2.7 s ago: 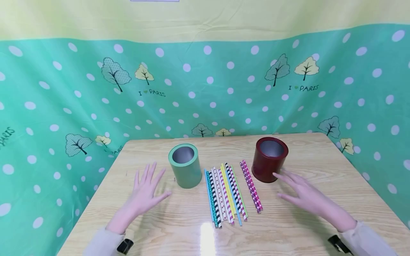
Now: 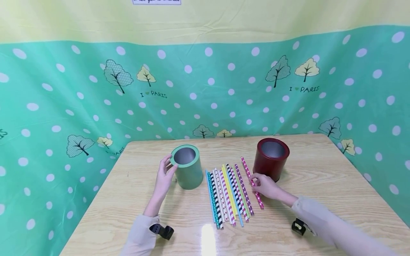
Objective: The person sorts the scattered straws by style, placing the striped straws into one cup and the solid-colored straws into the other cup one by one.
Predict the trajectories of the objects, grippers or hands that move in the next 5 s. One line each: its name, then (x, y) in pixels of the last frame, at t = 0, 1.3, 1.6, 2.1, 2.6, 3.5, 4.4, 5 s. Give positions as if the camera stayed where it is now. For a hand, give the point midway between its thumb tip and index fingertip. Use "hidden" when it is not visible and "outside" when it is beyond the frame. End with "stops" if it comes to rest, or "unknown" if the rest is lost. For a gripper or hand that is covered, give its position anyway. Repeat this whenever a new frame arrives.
pink straw with white dots: (252, 182) (225, 156) (218, 150) (211, 141) (207, 132) (192, 139) (195, 153) (195, 153)
right hand: (250, 186) (223, 159) (217, 153) (209, 147) (201, 140) (189, 144) (208, 157) (220, 167)

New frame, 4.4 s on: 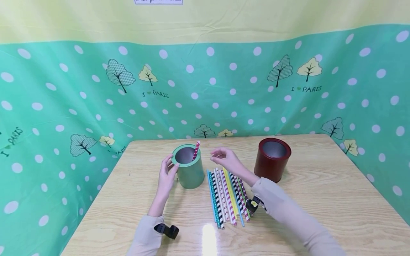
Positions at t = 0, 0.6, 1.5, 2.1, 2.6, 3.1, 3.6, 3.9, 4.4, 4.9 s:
purple straw with white dots: (243, 191) (243, 191) (243, 191) (243, 191) (244, 190) (244, 191) (247, 190) (246, 189) (247, 186) (245, 181)
right hand: (209, 157) (221, 167) (235, 175) (237, 178) (238, 180) (237, 181) (238, 183) (238, 183) (239, 177) (238, 172)

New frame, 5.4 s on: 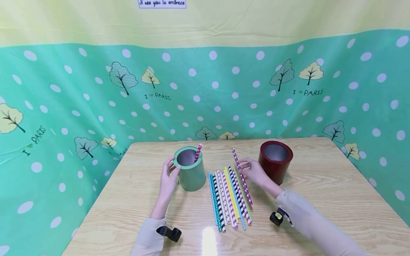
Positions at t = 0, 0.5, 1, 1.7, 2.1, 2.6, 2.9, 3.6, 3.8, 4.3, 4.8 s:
purple straw with white dots: (242, 177) (235, 168) (228, 162) (221, 153) (216, 146) (212, 142) (207, 144) (197, 156) stops
right hand: (237, 167) (232, 159) (226, 155) (220, 147) (216, 143) (211, 140) (207, 142) (203, 147) (207, 149) (216, 161) (222, 169)

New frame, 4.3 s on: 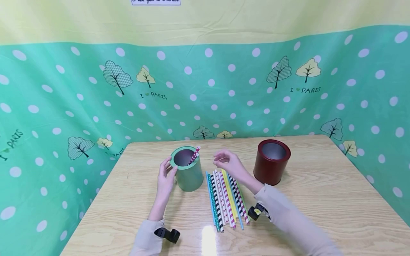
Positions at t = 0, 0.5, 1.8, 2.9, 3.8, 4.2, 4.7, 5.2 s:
pink and white striped straw: (240, 198) (240, 198) (240, 198) (243, 194) (244, 194) (244, 192) (241, 189) (238, 183)
thin solid green straw: (242, 196) (242, 196) (242, 196) (246, 194) (251, 194) stops
right hand: (213, 160) (219, 169) (230, 182) (231, 183) (230, 184) (233, 180) (232, 174) (230, 168)

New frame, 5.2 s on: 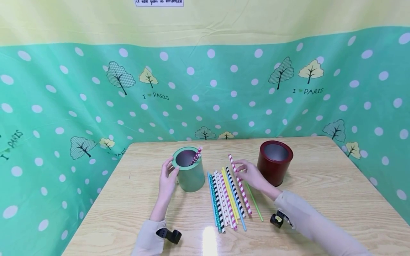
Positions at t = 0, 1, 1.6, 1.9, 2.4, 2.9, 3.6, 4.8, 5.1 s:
pink and white striped straw: (240, 184) (229, 172) (223, 160) (221, 154) (217, 146) (209, 145) (201, 150) (196, 158) (196, 158)
right hand: (232, 169) (229, 158) (227, 149) (225, 145) (221, 139) (211, 140) (202, 145) (216, 161) (220, 167)

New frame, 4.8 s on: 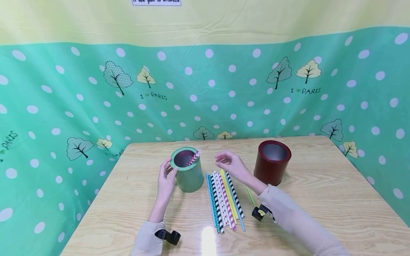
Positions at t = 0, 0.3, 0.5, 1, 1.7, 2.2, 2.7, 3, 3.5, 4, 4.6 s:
right hand: (214, 161) (218, 167) (220, 172) (224, 178) (227, 183) (228, 185) (228, 186) (228, 187) (227, 187) (228, 186) (230, 184)

